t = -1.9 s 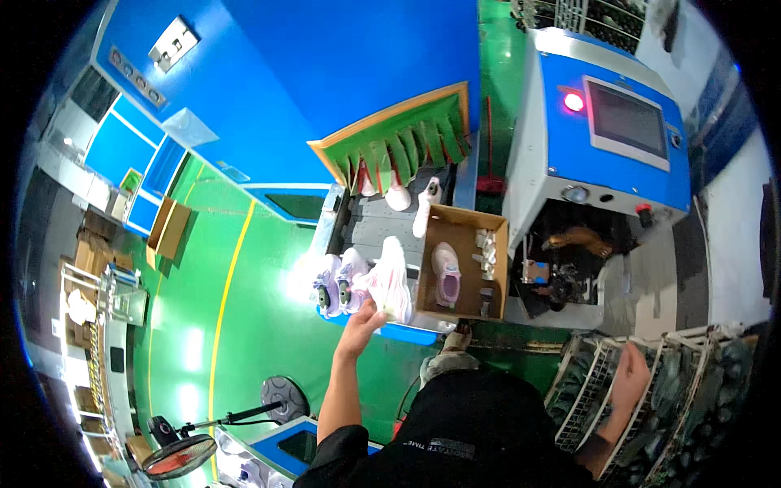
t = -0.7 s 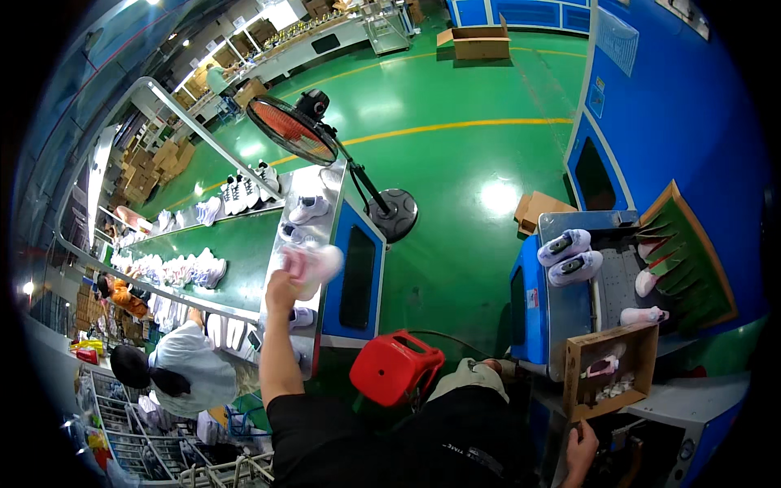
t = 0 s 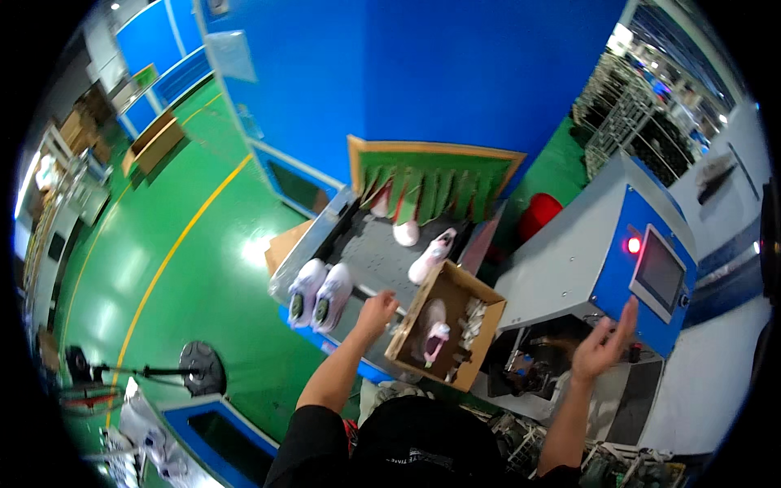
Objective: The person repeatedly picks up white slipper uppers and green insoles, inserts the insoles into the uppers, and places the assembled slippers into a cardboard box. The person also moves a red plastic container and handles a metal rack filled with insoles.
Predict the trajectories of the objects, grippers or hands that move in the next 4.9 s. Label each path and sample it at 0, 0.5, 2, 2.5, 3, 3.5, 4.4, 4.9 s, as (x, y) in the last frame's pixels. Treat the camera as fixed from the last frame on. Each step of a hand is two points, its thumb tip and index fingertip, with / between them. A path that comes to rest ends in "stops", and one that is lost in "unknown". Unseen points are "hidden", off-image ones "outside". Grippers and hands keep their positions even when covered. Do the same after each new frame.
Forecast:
white and pink sneaker: (432, 256) (436, 257) (536, 436) (560, 407) (546, 383) (524, 415) (562, 387) (547, 395)
left hand: (398, 305)/(391, 296) (436, 267)/(426, 255) (532, 406)/(528, 412) (527, 411)/(526, 407) (514, 401)/(511, 406) (460, 351)/(451, 353) (481, 390)/(474, 387) (474, 356)/(461, 354)
right hand: (601, 319)/(618, 300) (587, 334)/(609, 317) (547, 443)/(540, 419) (574, 401)/(578, 386) (542, 376)/(571, 355) (530, 415)/(545, 396) (556, 390)/(585, 368) (536, 394)/(568, 367)

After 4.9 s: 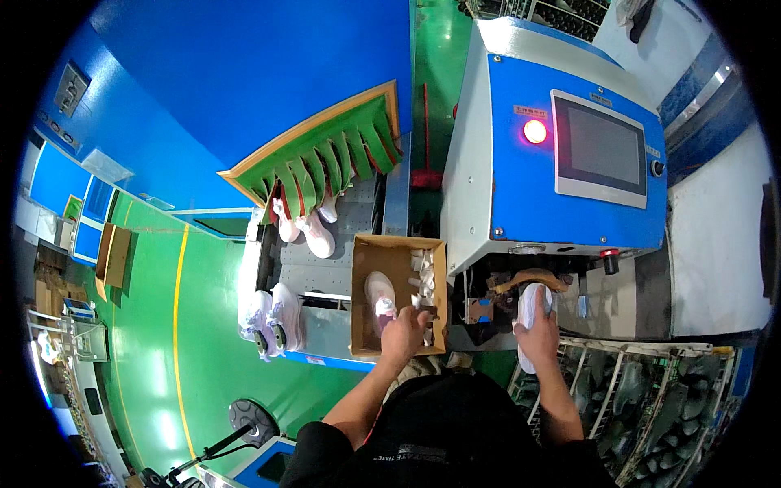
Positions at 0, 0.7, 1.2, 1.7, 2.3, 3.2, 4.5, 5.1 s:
white and pink sneaker: (533, 323) (531, 368) (544, 314) (533, 297) (522, 356) (479, 384) (328, 323) (323, 328)
green shoe last: hidden hidden hidden hidden (524, 300) (589, 417) hidden hidden
left hand: (429, 316)/(419, 317) (513, 379)/(512, 376) (522, 337)/(519, 334) (474, 336)/(471, 346) (498, 338)/(504, 363) (462, 358)/(456, 362) (332, 340)/(324, 336) (307, 237)/(298, 238)
right hand: (520, 325)/(545, 284) (539, 375)/(539, 348) (537, 330)/(559, 294) (516, 310)/(537, 278) (507, 380)/(526, 353) (560, 452)/(588, 439) (528, 271)/(544, 241) (503, 268)/(532, 235)

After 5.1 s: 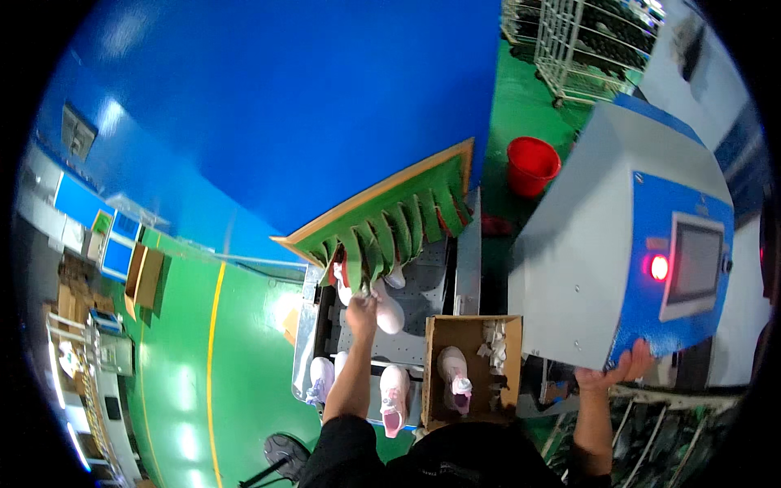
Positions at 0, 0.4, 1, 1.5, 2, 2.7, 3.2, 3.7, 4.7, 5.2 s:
white and pink sneaker: (393, 398) (393, 398) (393, 398) (393, 398) (393, 398) (393, 398) (393, 398) (393, 398) (377, 427) outside
white and pink sneaker: (387, 310) (510, 419) (602, 415) (599, 359) (603, 380) (527, 445) (545, 458) (515, 464) (400, 441) outside
left hand: (373, 300)/(363, 300) (471, 419)/(475, 401) (568, 433)/(566, 428) (556, 411)/(553, 412) (537, 404)/(534, 408) (528, 430)/(528, 428) (546, 449)/(543, 440) (484, 454)/(491, 440) (400, 460)/(393, 456) outside
right hand: (598, 372)/(628, 346) (519, 438)/(523, 385) (610, 418)/(619, 391) (588, 379)/(608, 349) (588, 396)/(613, 373) (566, 420)/(586, 394) unknown

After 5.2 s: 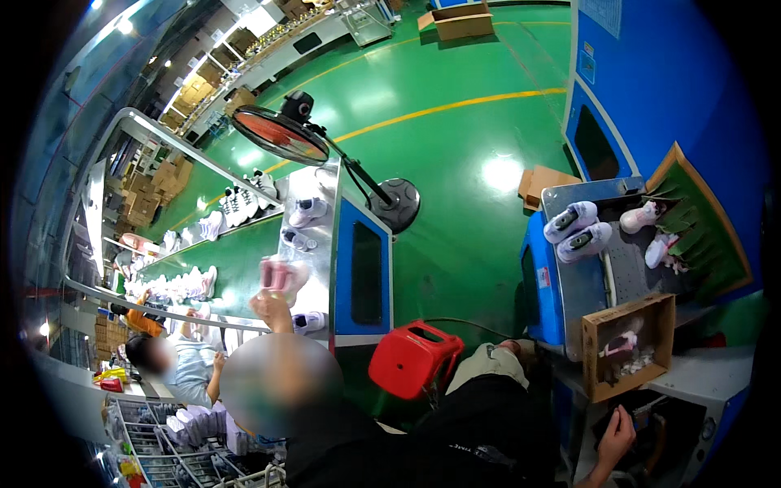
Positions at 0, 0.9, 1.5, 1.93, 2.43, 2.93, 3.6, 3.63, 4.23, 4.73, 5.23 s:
white and pink sneaker: (660, 250) (659, 250) (690, 273) (679, 414) (633, 484) (614, 482) (663, 445) (662, 444) (597, 468) (583, 485) outside
left hand: (284, 292)/(280, 291) (646, 278)/(642, 251) (652, 283)/(658, 288) (635, 408)/(648, 388) (596, 469)/(602, 465) (610, 448)/(600, 446) (601, 409)/(593, 404) (607, 400)/(599, 397) (632, 393)/(628, 387) (596, 438)/(607, 430) (595, 458)/(601, 457)

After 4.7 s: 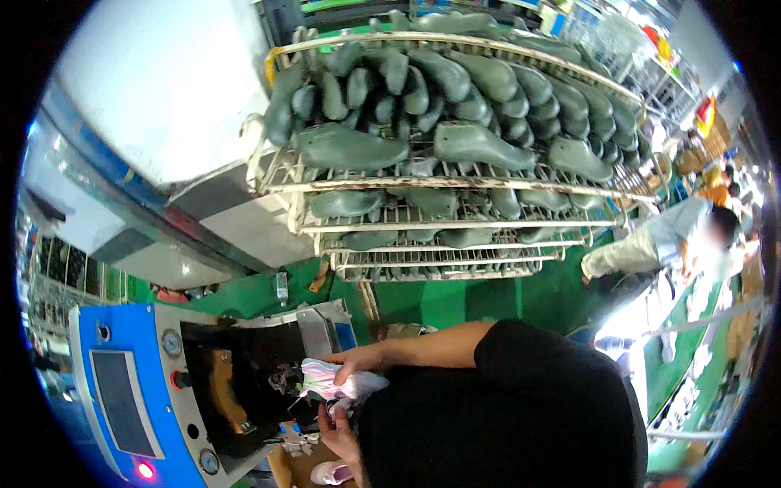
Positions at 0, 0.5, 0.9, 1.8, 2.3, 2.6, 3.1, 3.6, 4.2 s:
white and pink sneaker: (339, 381) (349, 372) (356, 385) (271, 376) (265, 369) (300, 372) (376, 403) (383, 396) (419, 347)
green shoe last: hidden hidden hidden hidden hidden (266, 377) (288, 385) (405, 311) hidden
left hand: (338, 408)/(322, 403) (331, 394)/(318, 381) (351, 413)/(342, 405) (331, 357)/(337, 350) (340, 407)/(350, 398) (322, 388)/(334, 374) (359, 414)/(375, 403) (366, 413)/(371, 408) (418, 358)/(405, 356)
right hand: (339, 387)/(310, 370) (347, 372)/(326, 356) (358, 386)/(339, 372) (296, 380)/(257, 375) (286, 373)/(253, 367) (324, 378)/(292, 371) (298, 385)/(290, 373) (425, 328)/(418, 297) (570, 196)/(577, 181)

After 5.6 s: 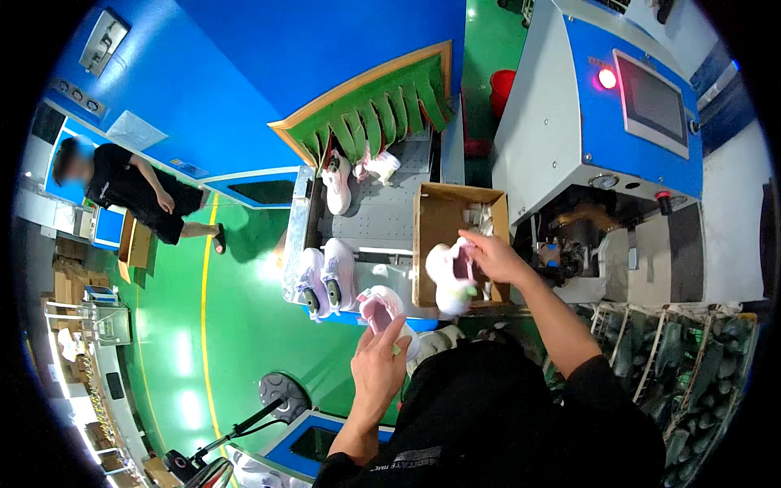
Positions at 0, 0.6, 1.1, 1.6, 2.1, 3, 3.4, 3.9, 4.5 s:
white and pink sneaker: (386, 320) (449, 369) (432, 425) outside hidden hidden hidden hidden hidden
white and pink sneaker: (451, 276) (485, 365) (463, 416) outside hidden hidden hidden hidden hidden
white and pink sneaker: (377, 166) (377, 166) (377, 166) (377, 166) (377, 166) (383, 172) (390, 166) (487, 236) (579, 313)
left hand: (408, 340)/(403, 317) (476, 395)/(469, 373) (456, 440)/(442, 422) outside (403, 375)/(400, 373) (369, 183)/(362, 174) (377, 172)/(372, 172) (428, 244)/(447, 236) (547, 282)/(547, 288)
right hand: (468, 251)/(462, 235) (475, 337)/(465, 333) (458, 380)/(447, 364) (493, 330)/(484, 315) (517, 296)/(511, 286) (613, 207)/(631, 182) (604, 190)/(624, 165) (537, 256)/(560, 201) (584, 322)/(582, 282)

